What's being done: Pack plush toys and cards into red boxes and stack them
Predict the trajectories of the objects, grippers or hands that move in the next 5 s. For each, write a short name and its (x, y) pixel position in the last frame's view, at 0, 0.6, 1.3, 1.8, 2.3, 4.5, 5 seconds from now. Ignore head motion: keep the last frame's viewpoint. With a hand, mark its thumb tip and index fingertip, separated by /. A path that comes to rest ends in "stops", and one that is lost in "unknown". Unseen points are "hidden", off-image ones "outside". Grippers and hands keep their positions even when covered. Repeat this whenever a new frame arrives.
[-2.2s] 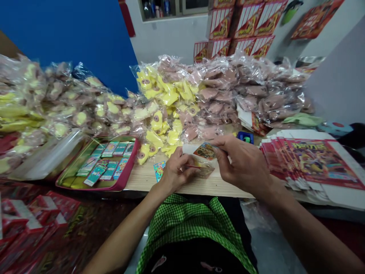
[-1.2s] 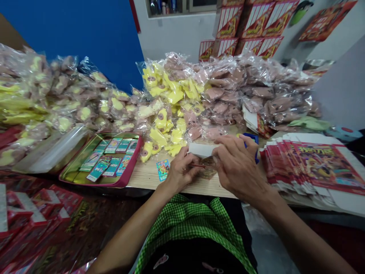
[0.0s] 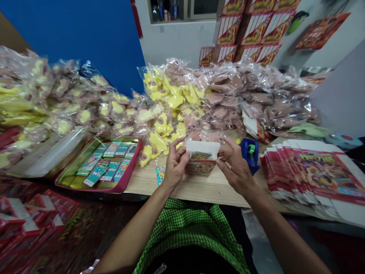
red printed box: (202, 161) (204, 164) (205, 164) (224, 165) (225, 165) outside outside
left hand: (189, 152)/(188, 144) (197, 159)/(200, 154) (198, 164)/(206, 161) (224, 165)/(228, 163) (224, 166)/(226, 165) (139, 201)/(132, 185) unknown
right hand: (218, 159)/(217, 144) (218, 161)/(214, 162) (233, 166)/(222, 159) (250, 161)/(252, 164) (259, 174)/(259, 181) unknown

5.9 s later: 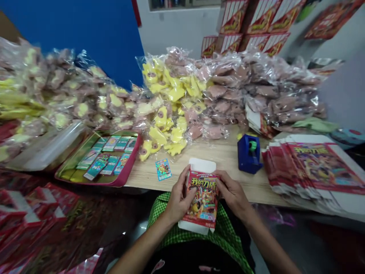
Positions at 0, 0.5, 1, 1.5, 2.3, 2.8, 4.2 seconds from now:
red printed box: (201, 198) (193, 207) (189, 215) (185, 218) (208, 161) (210, 161) (202, 177)
left hand: (195, 185)/(190, 168) (182, 184)/(182, 173) (184, 191)/(182, 181) (182, 208)/(186, 192) (205, 160)/(212, 156) (208, 163)/(213, 159) (196, 175)/(191, 164)
right hand: (214, 181)/(210, 178) (207, 186)/(205, 177) (198, 192)/(199, 194) (198, 198)/(195, 198) (251, 158)/(255, 161) unknown

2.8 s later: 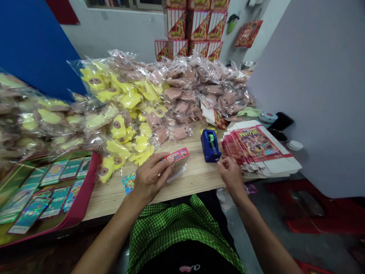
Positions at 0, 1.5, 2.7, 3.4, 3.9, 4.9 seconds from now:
red printed box: (176, 163) (174, 180) (170, 167) (177, 166) (179, 183) (179, 183)
left hand: (171, 166)/(175, 161) (166, 179)/(159, 170) (181, 181)/(171, 152) (190, 176)/(169, 147) (144, 176)/(141, 168) unknown

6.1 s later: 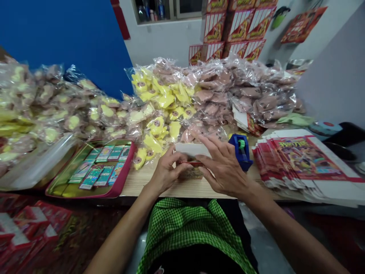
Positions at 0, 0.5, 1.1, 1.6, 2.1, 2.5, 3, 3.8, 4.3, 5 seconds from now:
red printed box: (192, 158) (194, 165) (194, 168) (196, 168) (196, 172) (194, 170) (193, 170) (213, 161) stops
left hand: (192, 163)/(186, 167) (177, 161)/(175, 155) (174, 165)/(176, 161) (176, 167)/(181, 164) (176, 175)/(186, 171) (187, 170)/(181, 158) (189, 180)/(192, 172) (212, 166)/(213, 165) (212, 167)/(215, 165) (211, 167)/(213, 158)
right hand: (204, 167)/(198, 160) (208, 165)/(202, 158) (207, 159)/(204, 156) (205, 158)/(211, 165) (209, 168)/(202, 169) (206, 169)/(202, 168) (212, 176)/(203, 175) (242, 157)/(245, 160) (240, 167)/(243, 173) (217, 164)/(217, 145)

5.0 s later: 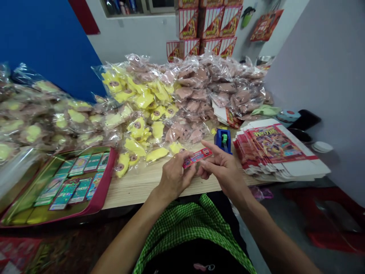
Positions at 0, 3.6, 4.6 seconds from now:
left hand: (194, 164)/(195, 155) (189, 239)/(186, 181) unknown
right hand: (199, 161)/(199, 141) (204, 183)/(196, 174) (195, 187)/(191, 183)

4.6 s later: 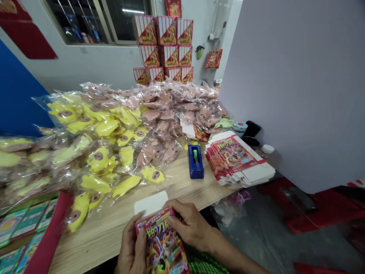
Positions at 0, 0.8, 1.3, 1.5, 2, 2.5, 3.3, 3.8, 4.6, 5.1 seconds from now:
red printed box: (162, 240) outside (145, 270) (146, 271) (144, 203) (146, 200) (144, 199) (127, 226) (120, 233) (120, 233)
bagged yellow plush toy: (153, 174) (153, 174) (153, 174) (153, 174) (153, 174) (153, 174) (153, 174) (153, 174) (146, 174) (138, 139)
right hand: (168, 220)/(164, 216) (161, 229)/(158, 227) (158, 250)/(153, 248) (159, 242)/(151, 234) (196, 166)/(197, 168) (199, 176)/(204, 182) (146, 205)/(158, 169) unknown

